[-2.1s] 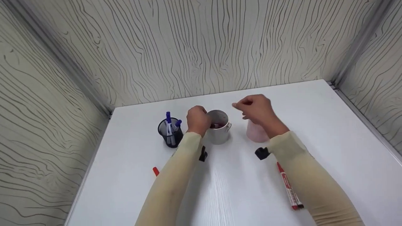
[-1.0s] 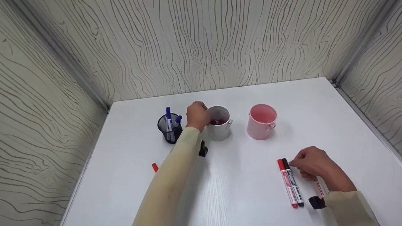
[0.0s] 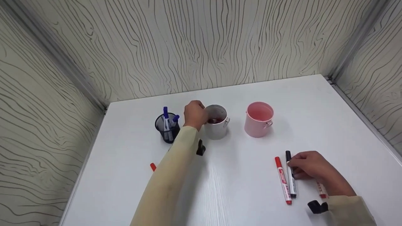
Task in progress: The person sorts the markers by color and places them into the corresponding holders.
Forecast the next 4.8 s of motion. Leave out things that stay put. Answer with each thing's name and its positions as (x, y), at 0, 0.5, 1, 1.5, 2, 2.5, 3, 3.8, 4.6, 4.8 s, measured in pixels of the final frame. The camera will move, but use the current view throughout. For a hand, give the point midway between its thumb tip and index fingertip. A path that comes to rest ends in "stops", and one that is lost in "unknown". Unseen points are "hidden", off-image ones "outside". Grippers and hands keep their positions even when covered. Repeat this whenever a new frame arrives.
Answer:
white marker with black cap: (291, 174) (291, 162) (287, 152) (290, 146) (293, 143) (289, 141) (284, 139) (270, 132) (261, 129) (260, 128)
right hand: (293, 169) (295, 156) (292, 147) (293, 145) (296, 145) (293, 142) (289, 139) (276, 135) (269, 131) (267, 131)

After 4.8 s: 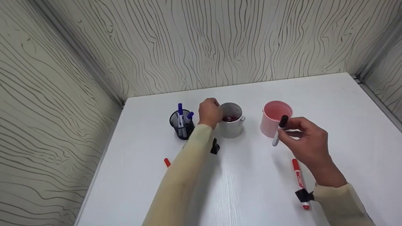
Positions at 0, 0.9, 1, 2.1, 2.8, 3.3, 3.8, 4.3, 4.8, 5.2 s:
white marker with black cap: (280, 130) (272, 128) (272, 128) (261, 125) (257, 123) (253, 123) (247, 121) (245, 119) (242, 117) (241, 116)
right hand: (285, 132) (278, 129) (277, 130) (267, 128) (263, 126) (258, 126) (253, 125) (250, 123) (248, 120) (247, 119)

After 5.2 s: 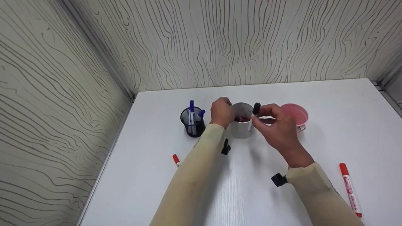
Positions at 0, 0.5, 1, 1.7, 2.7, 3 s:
white marker with black cap: (254, 117) (252, 113) (253, 106) (246, 107) (242, 111) (242, 111)
right hand: (260, 121) (258, 116) (259, 110) (252, 109) (315, 113) (317, 111)

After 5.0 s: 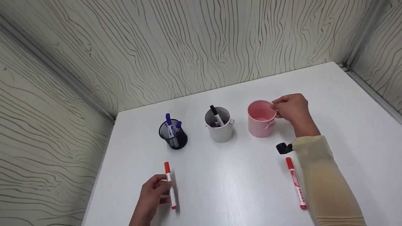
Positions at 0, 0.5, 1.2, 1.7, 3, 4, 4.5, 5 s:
white marker with red cap: (170, 185) (177, 172) (190, 157) (199, 151) (218, 139) (230, 130) (233, 128) (234, 126)
left hand: (176, 184) (181, 172) (195, 159) (204, 153) (224, 142) (237, 132) (239, 129) (241, 127)

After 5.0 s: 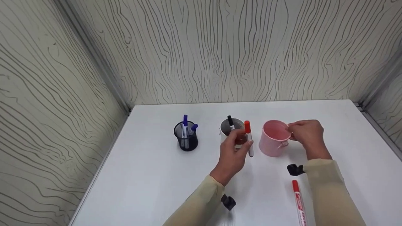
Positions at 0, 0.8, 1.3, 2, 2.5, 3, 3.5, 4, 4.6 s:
white marker with red cap: (249, 139) (254, 135) (257, 134) (262, 135) (265, 132) (267, 129) (271, 125) (276, 121) (277, 128)
left hand: (256, 142) (260, 139) (263, 138) (268, 138) (272, 136) (274, 133) (277, 129) (281, 126) (273, 130)

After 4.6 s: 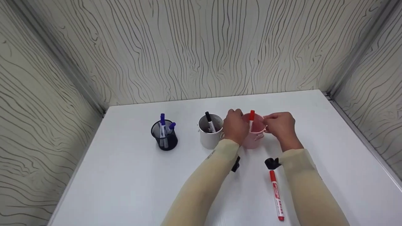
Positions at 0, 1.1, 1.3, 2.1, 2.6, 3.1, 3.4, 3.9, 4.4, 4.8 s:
white marker with red cap: hidden (310, 192) (310, 192) (311, 179) (314, 177) (314, 175) (316, 172) (318, 166) (319, 163) (315, 159)
right hand: (269, 125) (318, 182) (317, 190) (315, 179) (317, 177) (318, 175) (320, 174) (324, 171) (324, 169) (321, 166)

